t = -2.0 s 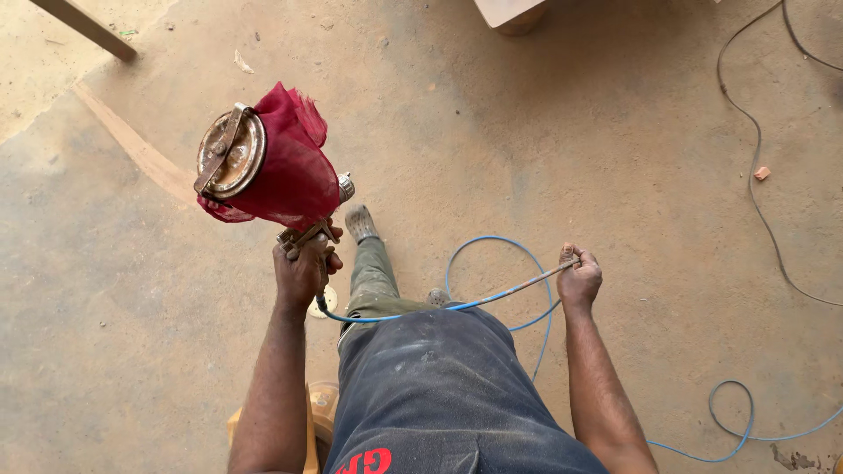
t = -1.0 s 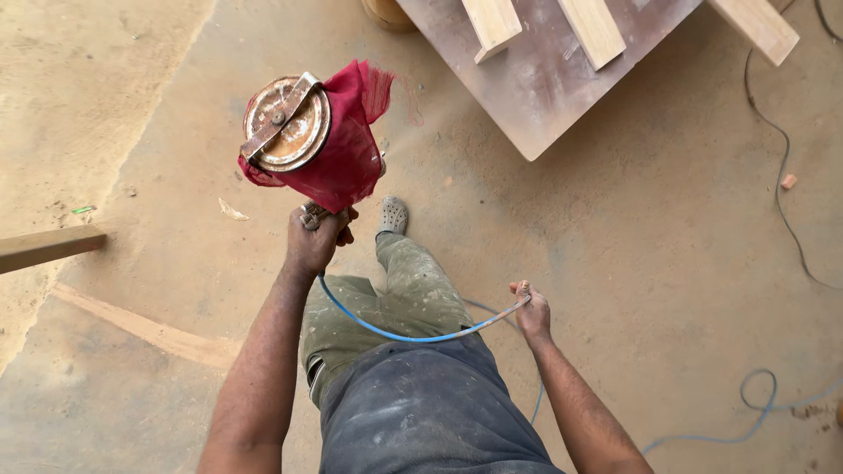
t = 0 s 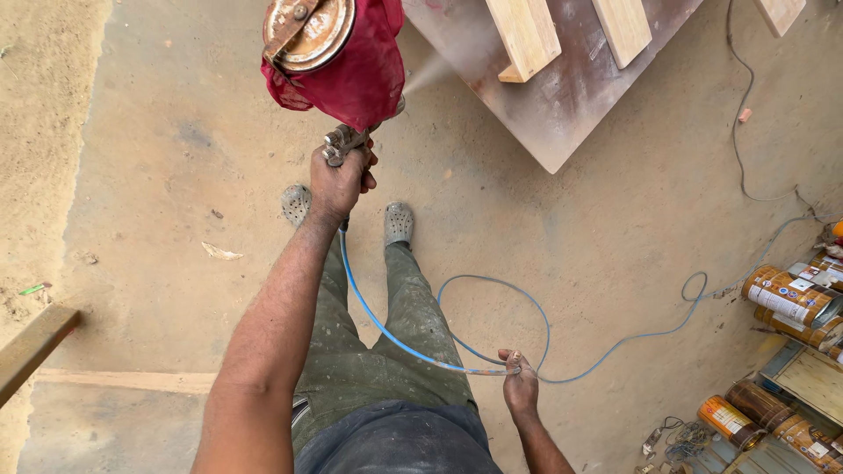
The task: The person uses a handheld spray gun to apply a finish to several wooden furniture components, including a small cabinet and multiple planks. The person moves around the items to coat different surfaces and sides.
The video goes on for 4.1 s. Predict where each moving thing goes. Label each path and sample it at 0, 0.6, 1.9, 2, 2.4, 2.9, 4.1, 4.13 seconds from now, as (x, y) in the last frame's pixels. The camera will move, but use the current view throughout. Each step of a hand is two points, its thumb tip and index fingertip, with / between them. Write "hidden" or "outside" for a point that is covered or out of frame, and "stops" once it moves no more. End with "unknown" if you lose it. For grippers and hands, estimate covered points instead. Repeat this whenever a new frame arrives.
spray gun with red cloth-wrapped cup: (340, 72) outside outside outside hidden outside hidden hidden
blue air hose: (494, 373) (445, 302) (191, 68) (167, 16) outside outside outside outside
left hand: (362, 151)/(369, 148) outside outside outside unknown
right hand: (513, 345)/(501, 349) (462, 278)/(451, 292) (213, 7)/(216, 60) outside/(194, 16) outside outside outside outside

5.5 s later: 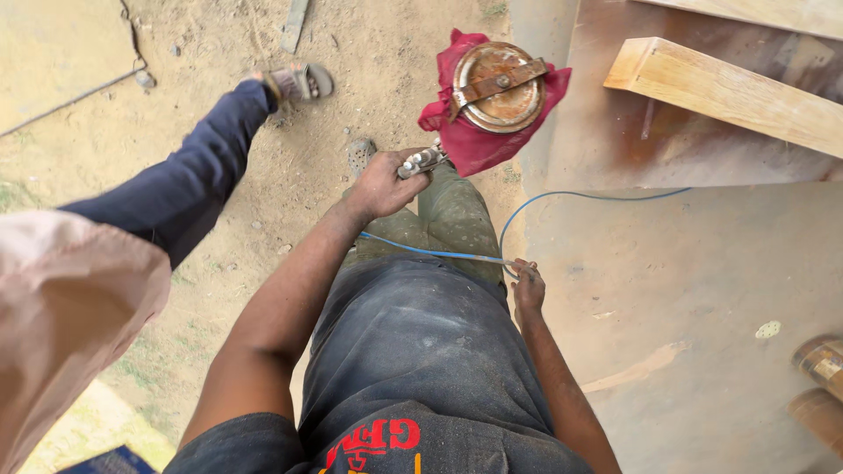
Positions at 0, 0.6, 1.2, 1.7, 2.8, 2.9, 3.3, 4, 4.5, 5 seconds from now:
spray gun with red cloth-wrapped cup: (485, 112) (467, 17) outside outside outside outside outside outside outside outside
blue air hose: (498, 261) (487, 262) (459, 271) (356, 174) (373, 69) (385, 53) outside (462, 33) (476, 48) (475, 56)
left hand: (423, 178)/(433, 157) (428, 102)/(437, 103) (520, 4)/(519, 16) outside outside outside outside outside outside outside
right hand: (532, 248)/(514, 247) (519, 256)/(497, 254) (490, 264)/(470, 264) (359, 232)/(331, 232) (421, 100)/(391, 87) (431, 88)/(397, 73) (446, 30)/(407, 19) (464, 33)/(448, 40) (470, 40)/(452, 45) (471, 46)/(450, 54)

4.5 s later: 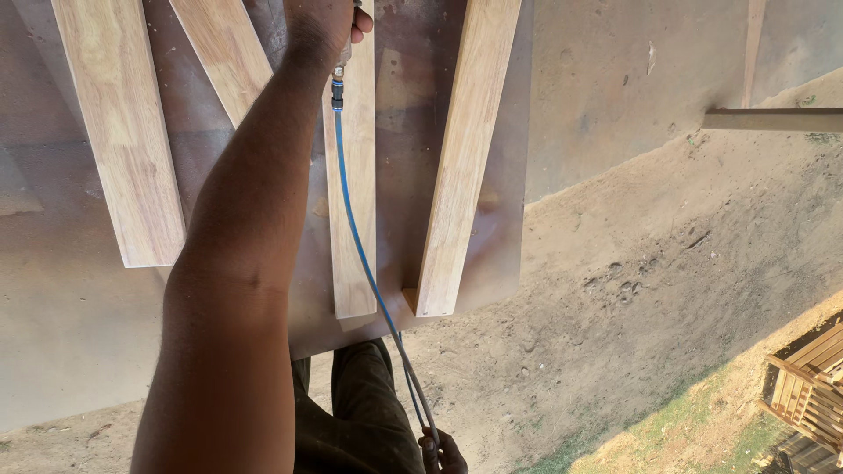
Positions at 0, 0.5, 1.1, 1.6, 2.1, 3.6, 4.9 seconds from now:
spray gun with red cloth-wrapped cup: (348, 39) (360, 25) (335, 12) (335, 188) (353, 269) (389, 37) (424, 99)
blue air hose: (421, 402) (424, 397) (411, 411) (387, 449) (370, 463) (372, 427) (361, 433)
left hand: outside outside (344, 34)/(352, 41) (302, 266)/(307, 262) (305, 336)/(308, 335) (367, 96)/(369, 98) (401, 151)/(400, 154)
right hand: (428, 432)/(426, 426) (430, 427)/(429, 422) (420, 433)/(421, 424) (402, 462)/(404, 446) (388, 470)/(389, 453) (387, 438)/(382, 434) (381, 440)/(378, 436)

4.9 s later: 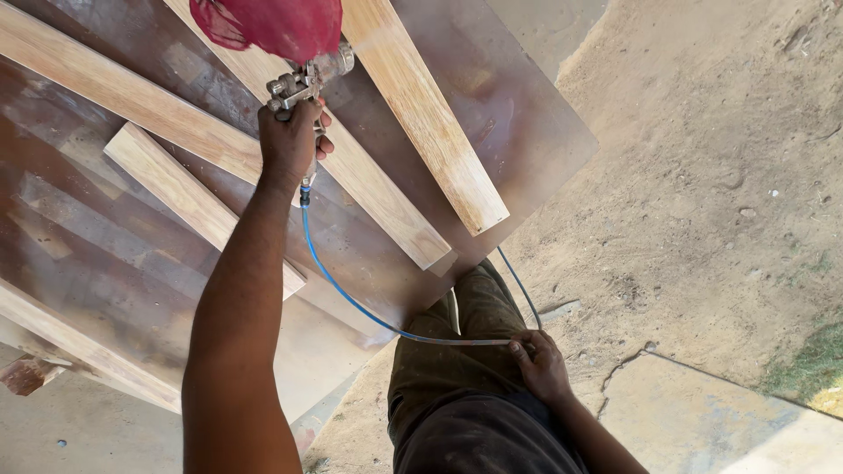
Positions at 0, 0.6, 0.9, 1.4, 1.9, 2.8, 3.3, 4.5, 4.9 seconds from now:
spray gun with red cloth-wrapped cup: (290, 46) outside outside (349, 107) (445, 269) (465, 254) (483, 163) (616, 234) (577, 213)
blue air hose: (495, 342) (507, 318) (509, 314) (526, 302) (568, 320) (696, 241) (802, 117) outside outside
left hand: (313, 103)/(321, 104) outside outside (357, 170)/(354, 165) (436, 321)/(435, 307) (504, 299)/(504, 285) (539, 209)/(535, 197) (670, 183)/(658, 180) (634, 168)/(624, 166)
right hand: (513, 342)/(516, 340) (523, 329)/(525, 324) (523, 326)/(524, 321) (543, 300)/(544, 295) (587, 324)/(588, 313) (722, 247)/(717, 235) outside/(838, 95) outside outside

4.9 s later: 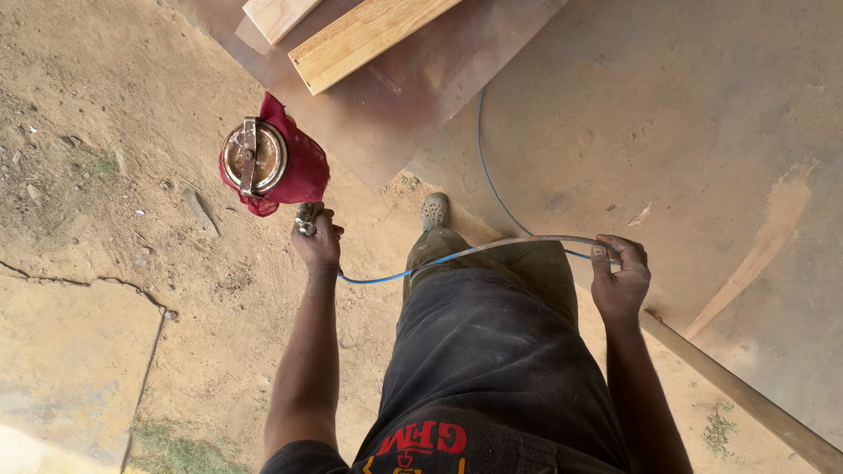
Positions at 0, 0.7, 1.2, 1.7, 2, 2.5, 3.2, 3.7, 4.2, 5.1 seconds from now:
spray gun with red cloth-wrapped cup: (279, 169) (421, 41) outside outside outside (411, 42) (283, 132) outside outside outside
blue air hose: (574, 238) (656, 246) (672, 262) (663, 271) (662, 265) (643, 251) (612, 211) (680, 218) outside outside
left hand: (322, 212)/(325, 208) (447, 99)/(447, 97) (562, 14)/(558, 18) outside outside (435, 102)/(433, 100) (336, 171)/(339, 168) (490, 63)/(492, 60) outside outside
right hand: (596, 247)/(603, 238) (675, 253)/(683, 246) (689, 271)/(697, 264) (676, 281)/(682, 274) (678, 275)/(685, 269) (659, 257)/(665, 248) (636, 217)/(642, 208) (703, 225)/(710, 217) outside outside

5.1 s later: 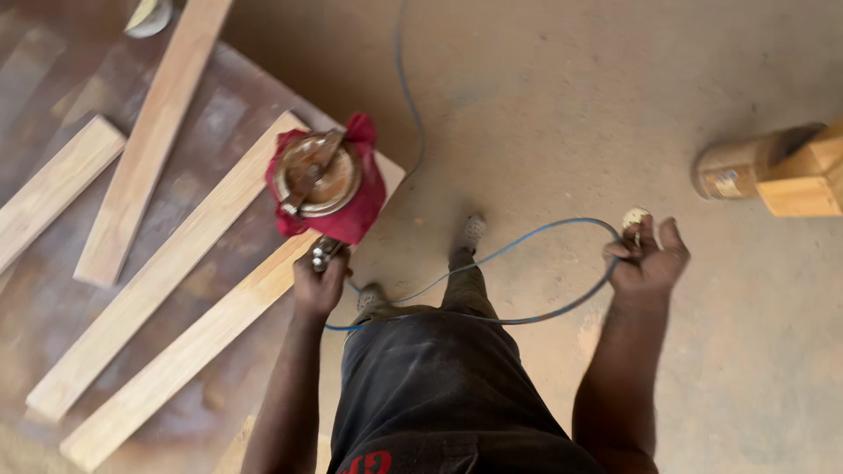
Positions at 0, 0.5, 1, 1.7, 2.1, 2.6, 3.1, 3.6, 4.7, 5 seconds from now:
spray gun with red cloth-wrapped cup: (327, 191) (329, 79) outside outside outside outside outside outside outside outside
blue air hose: (609, 270) (683, 121) outside (635, 104) (600, 161) (574, 178) (616, 226) (588, 218) (590, 196) (589, 190)
left hand: (339, 251)/(344, 249) (370, 128)/(368, 133) outside outside outside outside (820, 15)/(810, 21) (822, 69)/(815, 71) (834, 104)/(828, 108) (842, 84)/(829, 90)
right hand: (674, 220)/(650, 221) (748, 29)/(713, 25) outside (663, 104)/(641, 121) (622, 176)/(608, 186) (585, 197)/(573, 198) (630, 246)/(618, 248) (601, 234)/(589, 235) (601, 210)/(585, 210) (598, 205)/(583, 205)

